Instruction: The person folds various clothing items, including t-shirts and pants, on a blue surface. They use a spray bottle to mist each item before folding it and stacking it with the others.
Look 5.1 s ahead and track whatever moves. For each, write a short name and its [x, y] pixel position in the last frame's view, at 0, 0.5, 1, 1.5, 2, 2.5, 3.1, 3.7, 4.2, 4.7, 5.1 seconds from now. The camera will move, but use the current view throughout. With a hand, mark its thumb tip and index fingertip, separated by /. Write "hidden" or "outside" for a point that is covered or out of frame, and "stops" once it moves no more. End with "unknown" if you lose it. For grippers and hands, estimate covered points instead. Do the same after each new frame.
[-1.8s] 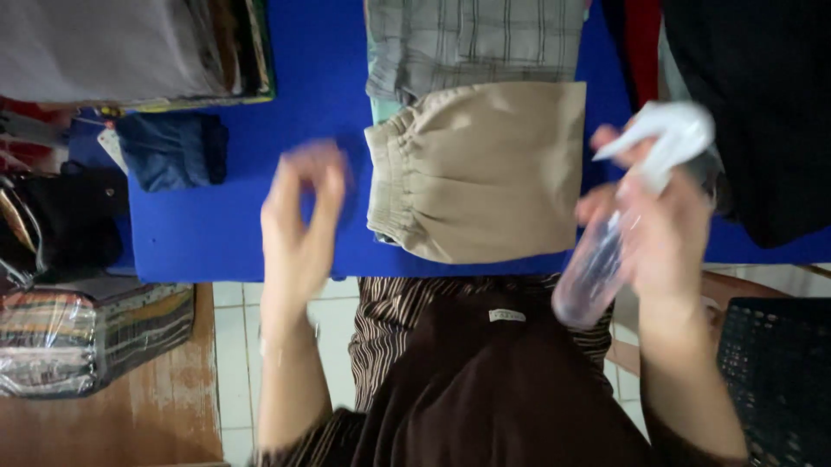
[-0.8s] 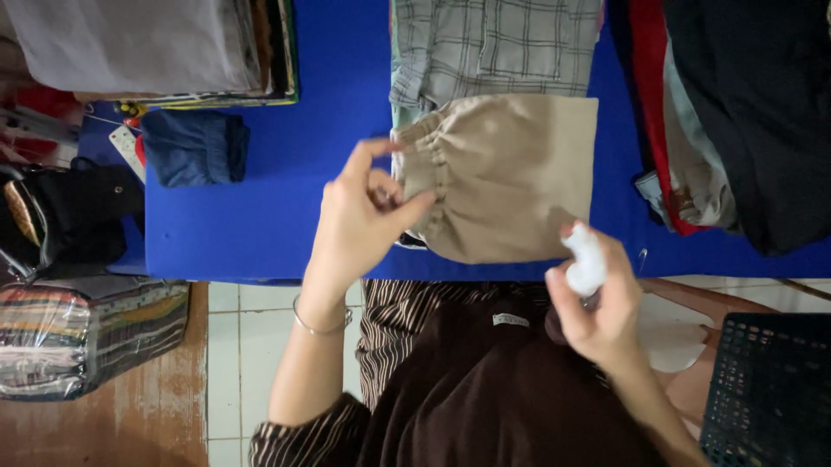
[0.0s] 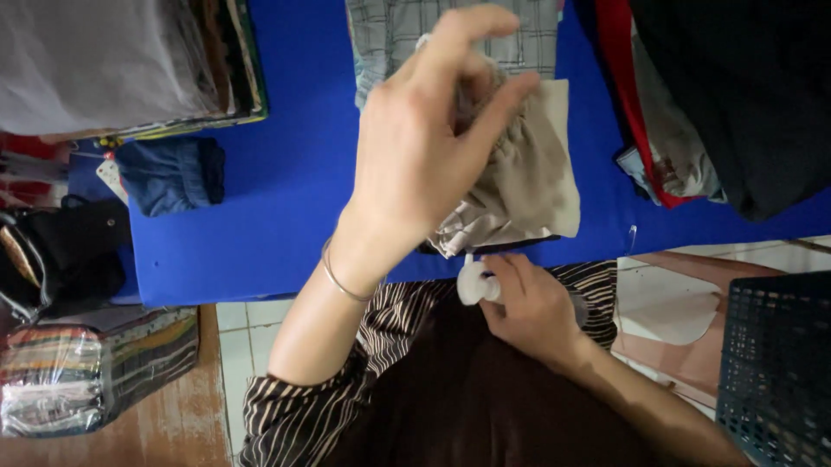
clear spray bottle with white trigger: [522, 296] [558, 285] [583, 175] [574, 177] stops
beige shorts: [506, 162] [485, 193] [454, 215] stops
olive green shorts: hidden hidden hidden hidden outside outside outside [790, 298] [426, 31] [432, 74] [440, 45]
left hand: [523, 82]/[491, 35] [420, 224]/[396, 193] [499, 243]/[496, 169] [497, 249]/[511, 164] [656, 402]/[739, 374] outside outside [778, 421]/[820, 384] [426, 206]/[436, 116] [357, 59]/[350, 42] [349, 44]/[354, 38]
right hand: [487, 297]/[487, 256] [519, 263]/[520, 236] [511, 178]/[544, 113] [582, 276]/[609, 212] outside [773, 433]/outside outside outside [535, 37]/outside [510, 25]/[521, 3] [504, 27]/outside

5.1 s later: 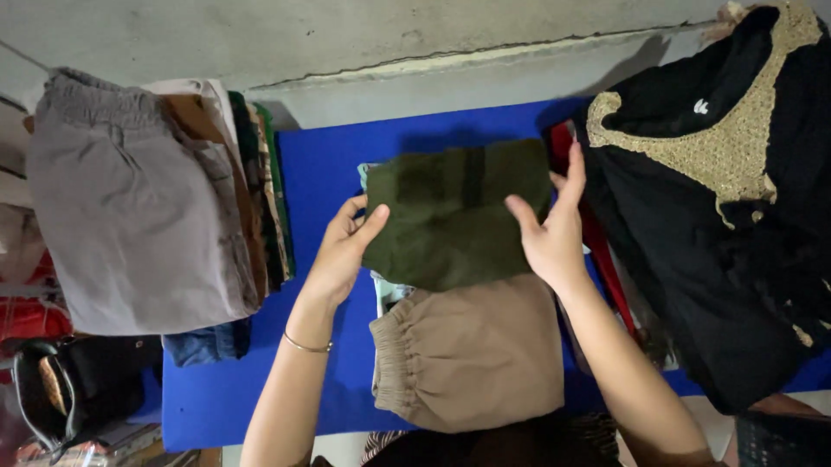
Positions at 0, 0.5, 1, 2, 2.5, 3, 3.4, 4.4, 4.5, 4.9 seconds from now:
clear spray bottle with white trigger: [583, 328] [583, 328] [583, 328] [583, 328] [583, 328] [586, 338] [588, 326] [583, 335] [576, 336] [522, 288]
olive green shorts: [457, 215] [468, 216] [457, 224] [467, 208] [458, 238] [458, 238] [458, 238] [429, 249] [427, 250] [423, 241]
left hand: [382, 212]/[386, 202] [421, 214]/[387, 184] [487, 233]/[488, 177] [378, 188]/[362, 154] [404, 194]/[392, 155] [388, 250]/[371, 226] [383, 235]/[365, 210] [399, 259]/[389, 228] [395, 270]/[401, 240] [396, 290]/[424, 265]
right hand: [510, 201]/[573, 148] [501, 201]/[503, 155] [492, 202]/[514, 147] [529, 160]/[546, 123] [488, 177]/[501, 132] [559, 301]/[588, 253] [570, 302]/[592, 261] [573, 299]/[635, 277] [580, 291]/[633, 271] [483, 194]/[461, 136]

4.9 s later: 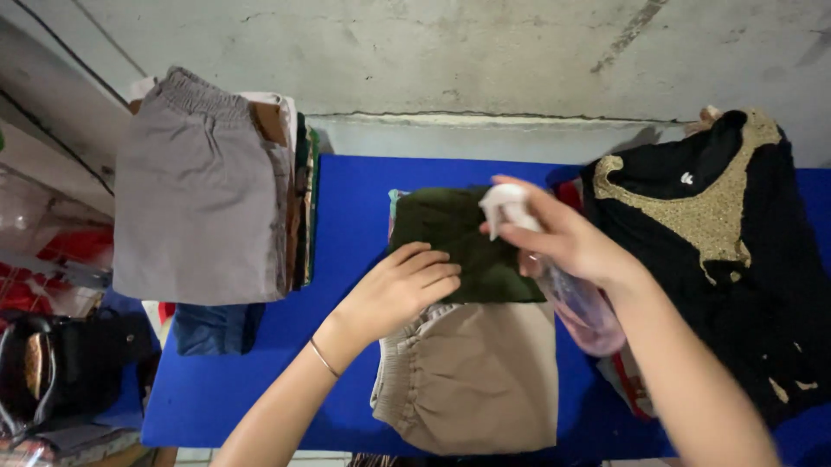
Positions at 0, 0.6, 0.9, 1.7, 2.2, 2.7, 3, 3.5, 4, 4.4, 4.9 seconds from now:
clear spray bottle with white trigger: [561, 279] [566, 348] [565, 351] [598, 363] stops
olive green shorts: [467, 246] [482, 244] [482, 246] [495, 234] stops
left hand: [426, 295]/[456, 275] [417, 216]/[397, 197] [419, 218]/[410, 200] [467, 239]/[449, 196] [442, 260]/[428, 213] [505, 344]/[501, 294] [501, 356]/[492, 303] [496, 353]/[486, 300] [537, 397]/[537, 339] [530, 383]/[525, 322] [508, 357]/[518, 320]
right hand: [518, 221]/[505, 172] [517, 324]/[531, 270] [537, 323]/[559, 276] [502, 246]/[523, 202] [568, 283]/[571, 249] [521, 322]/[553, 277] [520, 335]/[554, 289] [518, 336]/[553, 292] [445, 246]/[437, 206] [486, 259]/[485, 215] [515, 371]/[532, 319]

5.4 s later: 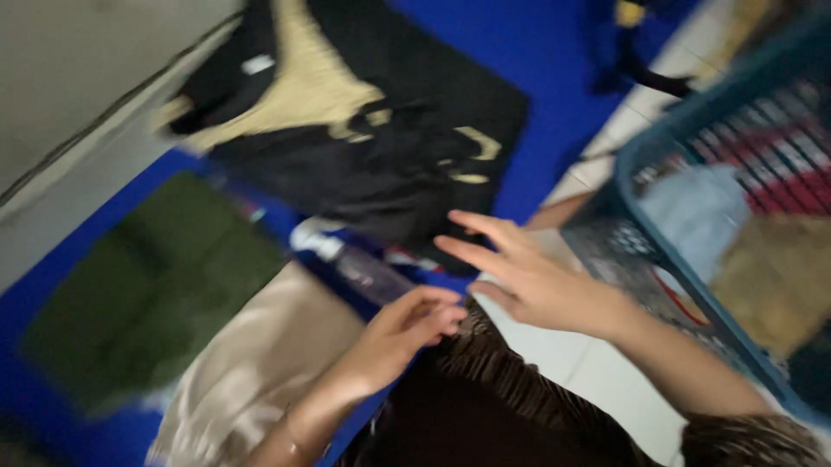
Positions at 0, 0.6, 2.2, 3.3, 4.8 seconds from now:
light blue denim shorts: [695, 214] [695, 214] [551, 185] [176, 314] [170, 285]
left hand: [445, 314]/[457, 304] [514, 316]/[524, 307] [404, 239]/[487, 226] [94, 395]/[107, 348] [157, 330]/[61, 323]
right hand: [477, 290]/[442, 238] [676, 283]/[661, 233] [624, 295]/[603, 288] [215, 228]/[222, 224] [238, 211]/[221, 152]

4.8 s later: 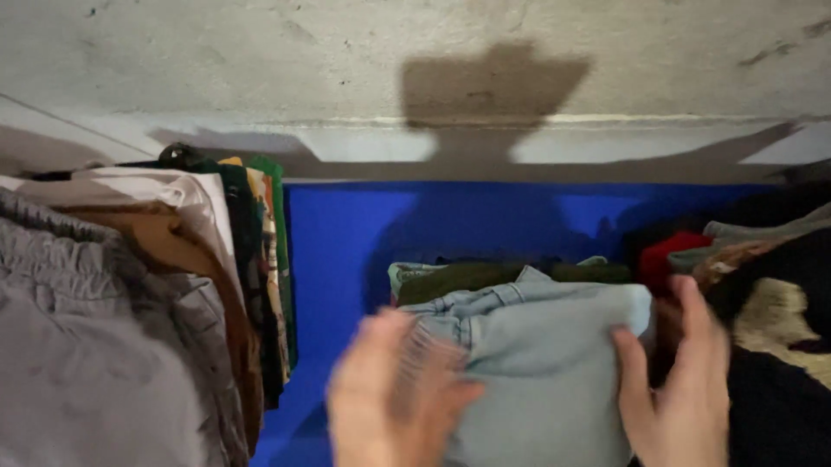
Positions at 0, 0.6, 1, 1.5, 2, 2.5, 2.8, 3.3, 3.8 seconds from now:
light blue denim shorts: [526, 370] [529, 403] [529, 403] [529, 403] [503, 395] [509, 421] [507, 406] [498, 422] outside
left hand: [471, 391]/[438, 336] [528, 401]/[529, 329] [544, 421]/[551, 352] [404, 446]/[370, 395] [390, 431]/[369, 407] [390, 458]/[369, 414] [388, 438]/[374, 401] [384, 439]/[372, 408] [407, 450]/[384, 429]
right hand: [623, 334]/[687, 279] [559, 348]/[570, 284] [678, 413]/[682, 367] [623, 453]/[693, 418] outside outside/[672, 453] outside outside outside

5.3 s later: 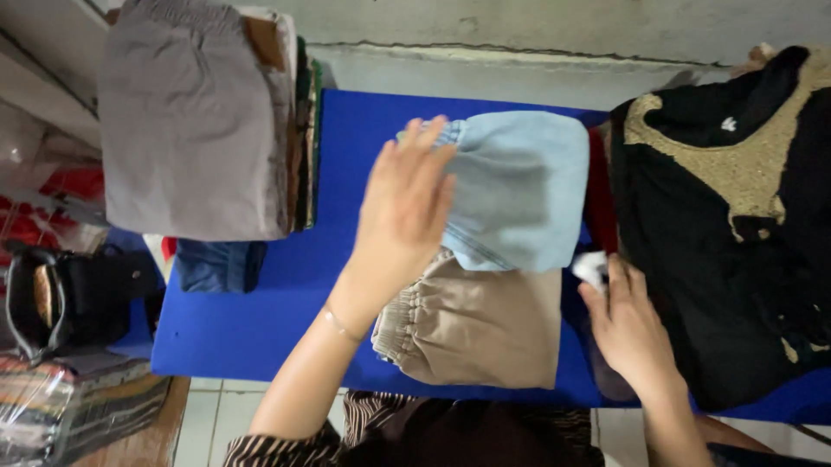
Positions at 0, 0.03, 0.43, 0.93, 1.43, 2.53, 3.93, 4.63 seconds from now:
clear spray bottle with white trigger: [604, 327] [595, 329] [581, 317] stops
plain grey shorts: [188, 119] [188, 119] [188, 119] [188, 119] [188, 119] [235, 282] [496, 339] [488, 367]
left hand: [445, 181]/[445, 144] [451, 179]/[453, 141] [488, 190]/[472, 142] [495, 131]/[477, 123] [494, 129]/[484, 126] [230, 292]/[266, 265] [439, 313]/[442, 278] [447, 331]/[444, 323]
right hand: [584, 283]/[611, 256] [584, 281]/[611, 253] [491, 174]/[515, 126] [503, 125]/[514, 96] [511, 129]/[515, 142] [245, 355]/[213, 348] [574, 327]/[576, 333] [555, 330]/[545, 336]

